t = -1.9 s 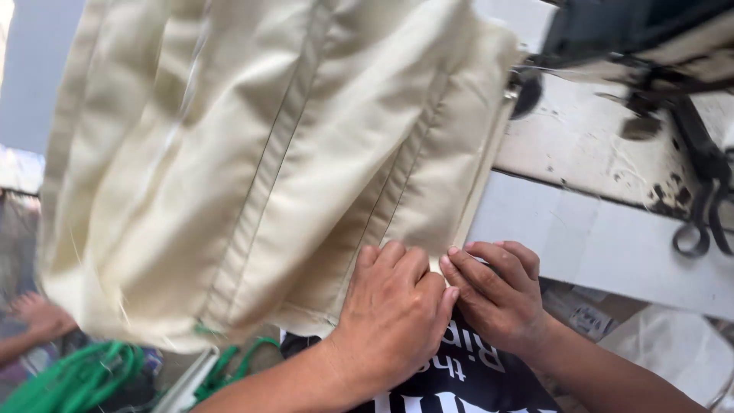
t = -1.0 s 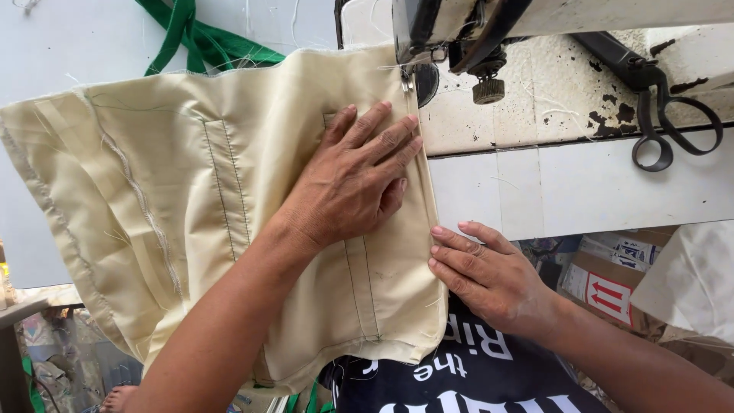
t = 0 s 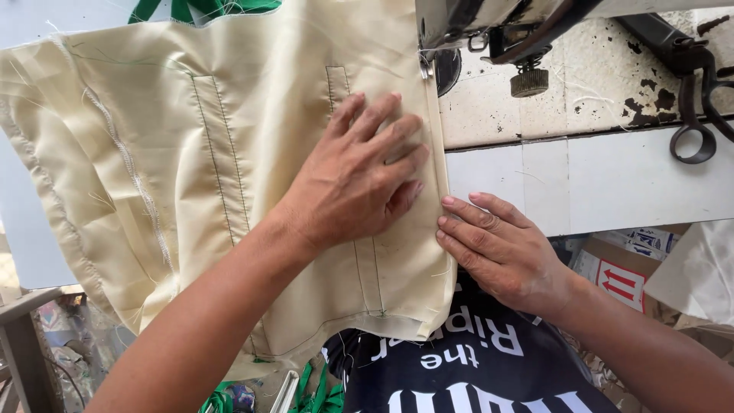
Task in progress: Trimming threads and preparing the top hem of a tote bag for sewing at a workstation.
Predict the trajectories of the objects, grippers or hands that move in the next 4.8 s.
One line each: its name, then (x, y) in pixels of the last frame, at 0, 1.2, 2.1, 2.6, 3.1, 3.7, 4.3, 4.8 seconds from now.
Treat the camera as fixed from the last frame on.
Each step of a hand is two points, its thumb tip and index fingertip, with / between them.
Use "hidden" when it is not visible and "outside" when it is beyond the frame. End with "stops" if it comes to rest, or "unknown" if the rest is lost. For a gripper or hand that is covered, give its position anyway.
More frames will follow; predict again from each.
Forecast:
cream tote bag with green handles: (229, 178) (227, 158) (200, 80) (213, 114) (279, 115) (238, 116) (207, 66) (199, 84)
left hand: (418, 179)/(416, 150) (415, 194)/(439, 160) (389, 73)/(390, 66) (404, 199)/(372, 156) (369, 173)/(367, 176) (397, 185)/(385, 172) (399, 151)/(354, 181) (378, 202)/(376, 212)
right hand: (458, 247)/(434, 236) (449, 227)/(430, 215) (423, 122)/(417, 107) (429, 104)/(417, 107) (455, 95)/(445, 81) (438, 109)/(422, 91) (355, 223)/(358, 186) (412, 296)/(418, 295)

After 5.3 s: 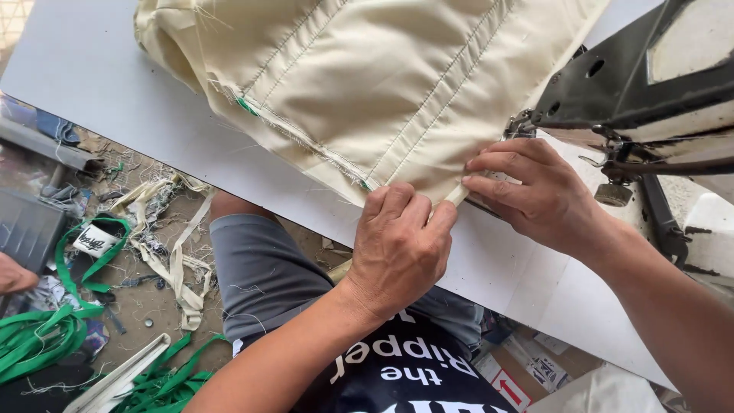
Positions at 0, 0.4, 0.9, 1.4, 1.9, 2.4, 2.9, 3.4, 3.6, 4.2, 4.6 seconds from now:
cream tote bag with green handles: (350, 69) (348, 66) (342, 69) (344, 61) (377, 33) (377, 39) (381, 20) (380, 0) outside (375, 7) (361, 15)
left hand: (433, 213)/(436, 219) (450, 209)/(431, 222) (436, 208)/(430, 231) (453, 215)/(443, 228) (498, 207)/(512, 192) (484, 203)/(503, 193) (483, 190)/(510, 178) (502, 162)/(507, 159) (493, 167)/(499, 143) (481, 179)/(481, 184) (492, 186)/(487, 191)
right hand: (471, 193)/(464, 182) (468, 192)/(464, 187) (465, 184)/(468, 188) (462, 217)/(463, 200) (497, 225)/(493, 224) (495, 236)/(488, 217) (489, 219)/(486, 205) (501, 190)/(499, 178) (499, 184)/(499, 165) (502, 193)/(496, 171) (501, 194)/(498, 168)

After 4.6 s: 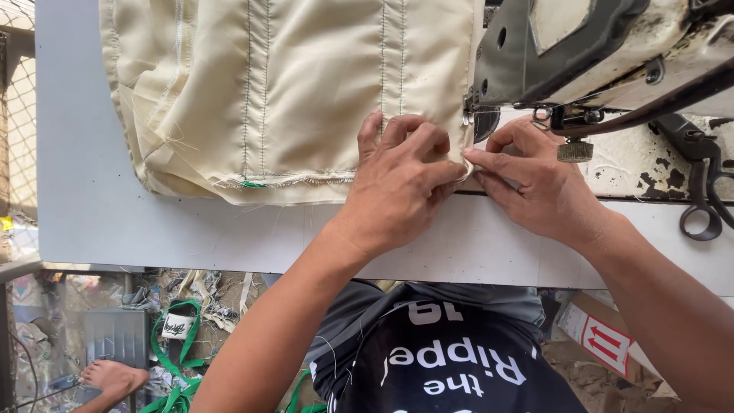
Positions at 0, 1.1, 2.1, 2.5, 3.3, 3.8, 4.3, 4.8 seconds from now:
cream tote bag with green handles: (275, 80) (278, 79) (273, 50) (278, 35) (288, 45) (288, 48) (292, 49) (280, 65)
left hand: (459, 178)/(458, 182) (464, 197)/(462, 190) (441, 192)/(462, 183) (457, 158)/(463, 152) (461, 152)/(466, 144) (448, 133)/(436, 141) (460, 118)/(448, 127) (433, 116)/(449, 112)
right hand: (479, 174)/(463, 154) (474, 177)/(469, 165) (475, 186)/(466, 162) (477, 156)/(465, 135) (496, 155)/(495, 149) (479, 149)/(473, 136) (463, 114)/(462, 117) (476, 129)/(477, 133)

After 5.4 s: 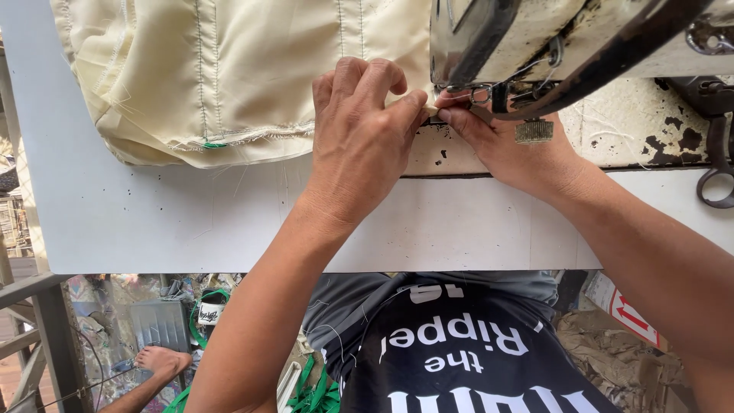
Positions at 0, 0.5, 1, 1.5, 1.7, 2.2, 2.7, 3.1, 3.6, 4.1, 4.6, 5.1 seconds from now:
cream tote bag with green handles: (229, 67) (231, 65) (230, 67) (231, 67) (233, 70) (236, 68) (236, 95) (233, 95) (237, 84) (232, 74) (240, 75) (226, 89)
left hand: (422, 105)/(414, 108) (430, 99)/(416, 111) (427, 102)/(416, 114) (420, 102)/(411, 122) (416, 102)/(412, 123) (427, 101)/(420, 109) (409, 94)/(421, 91) (402, 84)/(415, 88) (398, 84)/(420, 86) (397, 87)/(417, 88) (333, 123)/(314, 117) (323, 75)/(307, 94)
right hand: (449, 105)/(440, 107) (455, 104)/(441, 105) (456, 104)/(447, 97) (455, 98)/(451, 100) (477, 118)/(454, 116) (483, 110)/(452, 105) (464, 129)/(450, 106) (448, 148)/(453, 102) (657, 204)/(673, 158) (546, 214)/(543, 189) (411, 106)/(429, 128) (400, 110)/(423, 119)

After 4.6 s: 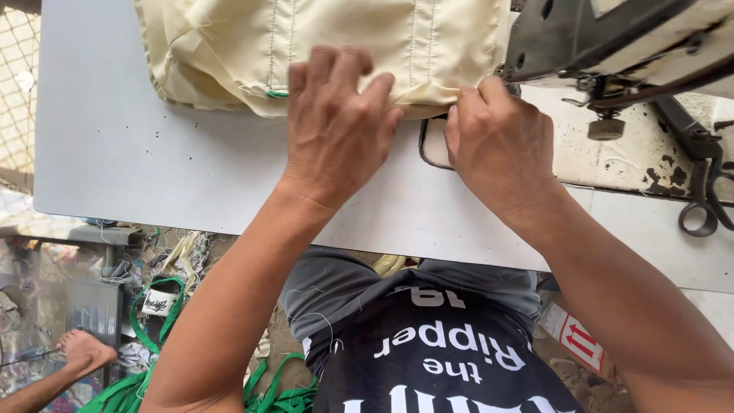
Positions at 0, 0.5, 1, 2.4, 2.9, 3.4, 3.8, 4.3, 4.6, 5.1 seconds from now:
cream tote bag with green handles: (315, 40) (293, 51) (318, 52) (278, 112) (289, 101) (290, 100) (282, 108) (289, 99) (280, 99) (282, 87)
left hand: (395, 104)/(382, 94) (397, 57)/(379, 71) (424, 154)/(418, 137) (504, 200)/(487, 134) (501, 196)/(493, 133) (501, 189)/(495, 129) (492, 193)/(485, 133) (421, 171)/(409, 174) (410, 155)/(399, 156) (429, 183)/(411, 165)
right hand: (461, 105)/(476, 128) (449, 108)/(469, 119) (454, 101)/(473, 123) (476, 181)/(494, 134) (492, 166)/(490, 140) (476, 173)/(488, 137) (476, 171)/(485, 131) (482, 155)/(457, 131) (461, 135)/(446, 119) (460, 150)/(448, 142)

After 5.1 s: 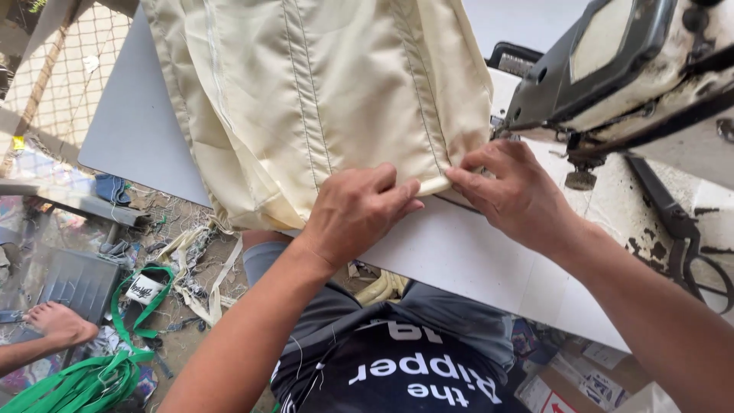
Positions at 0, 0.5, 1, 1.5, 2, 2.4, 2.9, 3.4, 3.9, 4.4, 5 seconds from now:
cream tote bag with green handles: (315, 98) (316, 101) (317, 104) (315, 107) (313, 117) (341, 127) (316, 185) (332, 168) (333, 158) (341, 158) (345, 165)
left hand: (425, 203)/(412, 186) (420, 196)/(418, 195) (418, 190)/(403, 196) (411, 185)/(392, 196) (403, 163)/(395, 185) (457, 182)/(474, 161) outside (476, 197)/(488, 183) (473, 213)/(489, 201) (483, 203)/(496, 166) (500, 170)/(485, 171)
right hand: (459, 184)/(449, 173) (460, 188)/(457, 184) (458, 182)/(459, 176) (438, 195)/(435, 190) (426, 173)/(424, 173) (463, 166)/(463, 172) (483, 240)/(475, 235) (489, 237)/(481, 222) (482, 243)/(473, 226) (488, 241)/(481, 223) (485, 241)/(482, 224)

